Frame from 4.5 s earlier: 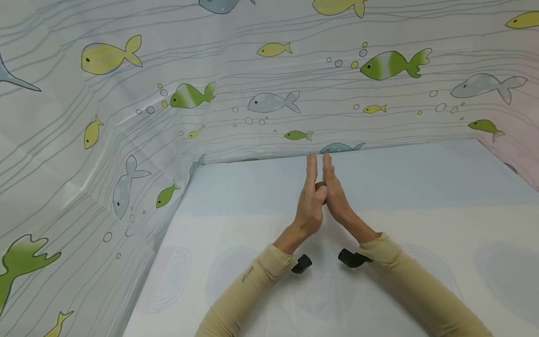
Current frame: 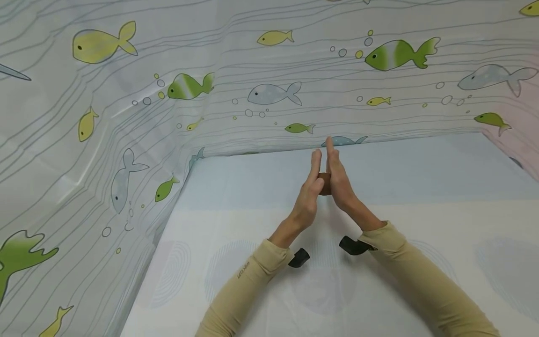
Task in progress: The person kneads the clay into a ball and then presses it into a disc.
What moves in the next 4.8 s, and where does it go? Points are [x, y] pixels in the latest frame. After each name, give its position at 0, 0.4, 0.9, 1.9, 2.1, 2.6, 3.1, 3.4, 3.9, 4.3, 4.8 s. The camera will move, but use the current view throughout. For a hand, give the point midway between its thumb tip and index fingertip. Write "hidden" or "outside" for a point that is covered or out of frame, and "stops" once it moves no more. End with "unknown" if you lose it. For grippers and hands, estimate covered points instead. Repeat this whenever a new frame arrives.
brown clay ball: [325, 183] [324, 187] [315, 187] [325, 189] [325, 189] [321, 191] [316, 192] [313, 191] [322, 185] [327, 183] [328, 185]
left hand: [315, 164] [316, 155] [306, 147] [314, 167] [315, 168] [315, 157] [308, 153] [304, 156] [314, 166] [317, 168] [320, 162]
right hand: [327, 144] [320, 156] [316, 162] [329, 150] [327, 151] [315, 166] [315, 168] [318, 167] [330, 146] [337, 140] [331, 147]

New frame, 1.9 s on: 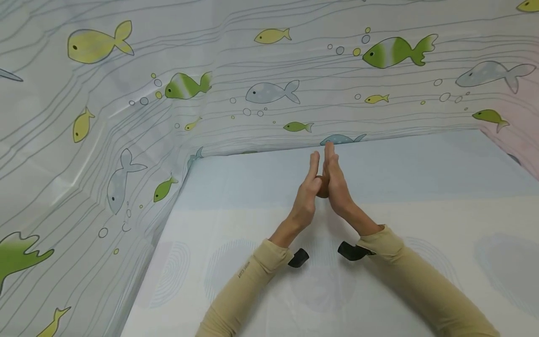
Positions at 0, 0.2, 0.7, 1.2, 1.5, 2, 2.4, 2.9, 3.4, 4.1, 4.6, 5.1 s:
brown clay ball: [323, 187] [324, 188] [320, 190] [314, 190] [312, 189] [320, 183] [325, 181] [327, 183] [322, 186] [310, 190] [315, 188] [322, 187]
left hand: [312, 166] [314, 167] [313, 156] [306, 151] [302, 155] [312, 164] [315, 166] [319, 161] [315, 154] [303, 153] [307, 160] [315, 165]
right hand: [327, 148] [326, 149] [313, 164] [314, 166] [316, 165] [328, 144] [335, 138] [330, 145] [321, 150] [316, 167] [322, 155] [328, 149]

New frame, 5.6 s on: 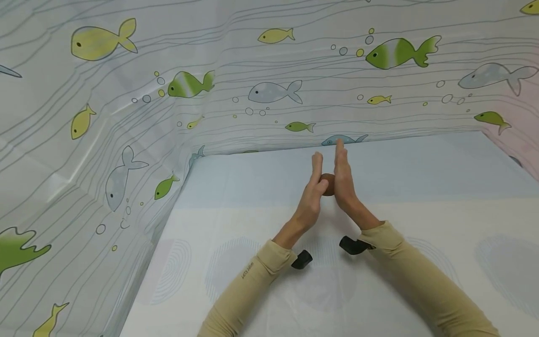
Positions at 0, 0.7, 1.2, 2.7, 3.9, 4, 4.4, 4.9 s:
brown clay ball: [328, 184] [318, 188] [314, 187] [324, 187] [312, 190] [311, 190] [311, 187] [314, 185]
left hand: [318, 167] [309, 151] [305, 150] [316, 162] [305, 149] [303, 149] [301, 153] [303, 162]
right hand: [337, 145] [321, 160] [318, 163] [328, 151] [316, 168] [315, 169] [316, 164] [321, 148]

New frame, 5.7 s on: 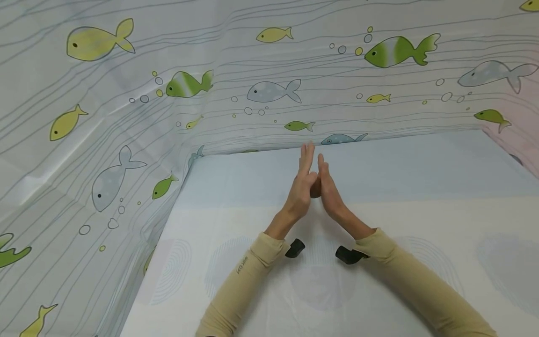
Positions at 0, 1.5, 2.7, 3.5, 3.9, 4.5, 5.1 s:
left hand: [308, 158] [312, 159] [310, 159] [315, 157] [309, 145] [306, 149] [314, 157]
right hand: [317, 158] [326, 144] [326, 145] [324, 147] [316, 156] [316, 156] [322, 146]

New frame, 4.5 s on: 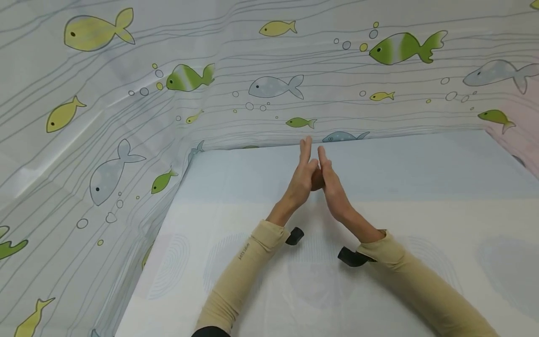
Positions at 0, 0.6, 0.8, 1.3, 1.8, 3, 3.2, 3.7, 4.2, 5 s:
left hand: [308, 147] [316, 155] [316, 156] [318, 155] [309, 140] [309, 154] [315, 158] [318, 154] [315, 140] [309, 142]
right hand: [318, 153] [325, 143] [325, 142] [327, 141] [316, 152] [325, 144] [330, 141] [332, 145] [322, 159] [322, 156]

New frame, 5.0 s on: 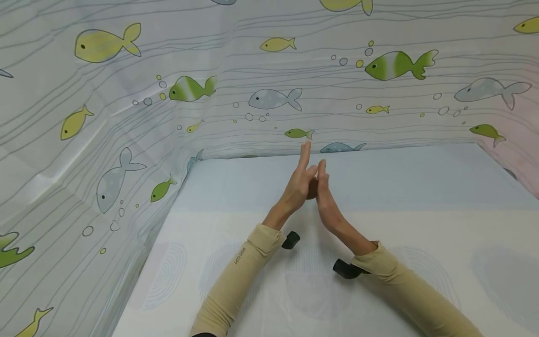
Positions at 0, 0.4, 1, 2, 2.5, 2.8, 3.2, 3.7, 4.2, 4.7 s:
brown clay ball: [312, 189] [315, 190] [325, 187] [304, 196] [305, 196] [311, 192] [317, 190] [324, 190] [315, 195] [306, 197]
left hand: [307, 153] [308, 162] [318, 173] [294, 151] [294, 157] [302, 164] [308, 170] [316, 173] [307, 161] [299, 156]
right hand: [319, 166] [324, 160] [334, 150] [308, 183] [310, 181] [317, 168] [325, 157] [332, 155] [315, 167] [307, 178]

